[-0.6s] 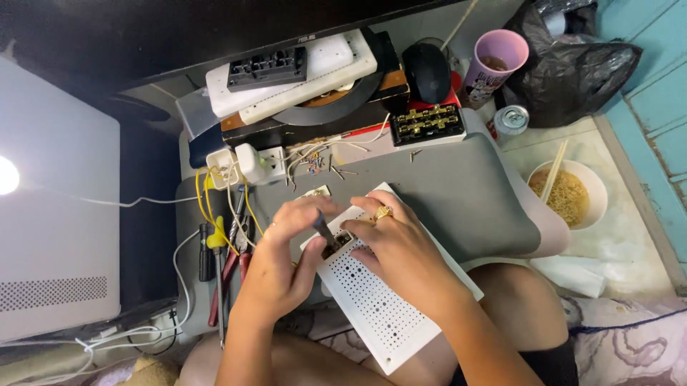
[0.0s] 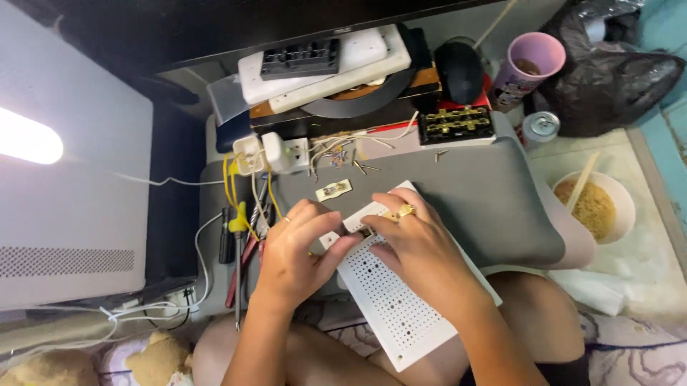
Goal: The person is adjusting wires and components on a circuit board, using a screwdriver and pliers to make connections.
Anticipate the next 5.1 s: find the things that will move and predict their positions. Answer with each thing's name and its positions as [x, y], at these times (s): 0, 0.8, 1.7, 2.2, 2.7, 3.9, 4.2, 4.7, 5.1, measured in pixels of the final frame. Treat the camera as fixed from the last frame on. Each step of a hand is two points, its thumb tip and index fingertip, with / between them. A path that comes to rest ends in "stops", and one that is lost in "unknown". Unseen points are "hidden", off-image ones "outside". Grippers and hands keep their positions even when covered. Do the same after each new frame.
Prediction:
small screwdriver with blue cap: [340, 228] [297, 224] [335, 203] [305, 194] [293, 183] [334, 200] [328, 201] [229, 247] [168, 168]
white perforated board: [406, 281] [382, 281] [389, 278] [379, 277] [379, 277] [395, 283] [393, 290] [394, 284] [400, 270]
white fuse holder with blue wire: [360, 233] [360, 233] [349, 232] [332, 233] [327, 235] [354, 229] [355, 231] [304, 267] [217, 169]
beige fuse cover: hidden [368, 221] [368, 221] [368, 221] [368, 221] [389, 224] [391, 222] [394, 220] [397, 219]
left hand: [357, 238]/[337, 221] [322, 235]/[268, 214] [351, 242]/[335, 223] [330, 232]/[313, 219] [295, 226]/[312, 200] [357, 237]/[336, 227] [356, 237]/[340, 224] [310, 285]/[299, 248] [210, 180]/[212, 181]
right hand: [377, 248]/[366, 225] [351, 256]/[348, 224] [396, 164]/[408, 161] [395, 153]/[399, 149] [383, 161]/[389, 153] [404, 230]/[388, 214] [412, 239]/[392, 231] [412, 258]/[393, 239] [417, 222]/[399, 211]

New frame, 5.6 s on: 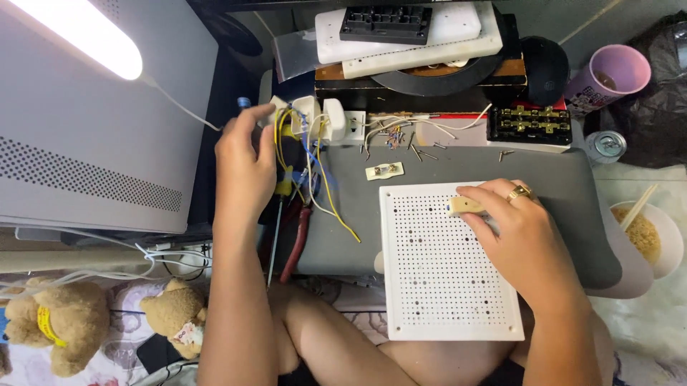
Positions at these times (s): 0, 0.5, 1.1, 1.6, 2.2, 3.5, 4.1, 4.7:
small screwdriver with blue cap: [245, 107] [238, 101] [425, 187] [430, 210] [324, 155] hidden [475, 204] hidden
white perforated board: [449, 262] [441, 265] [426, 275] [426, 271] [423, 270] [428, 267] [425, 272] [426, 273]
beige fuse cover: [468, 204] [465, 209] [448, 215] [452, 214] [347, 150] stops
left hand: [266, 127]/[273, 109] [247, 144]/[276, 107] [429, 204]/[423, 166] [438, 226]/[417, 215] [340, 164]/[317, 166] [465, 189]/[469, 169] [464, 199]/[477, 187] [458, 204]/[457, 177]
right hand: [465, 215]/[461, 192] [465, 218]/[461, 191] [438, 229]/[439, 205] [446, 224]/[446, 205] [445, 226]/[445, 190] [452, 201]/[452, 216] [451, 216]/[453, 215] [447, 215]/[446, 203]

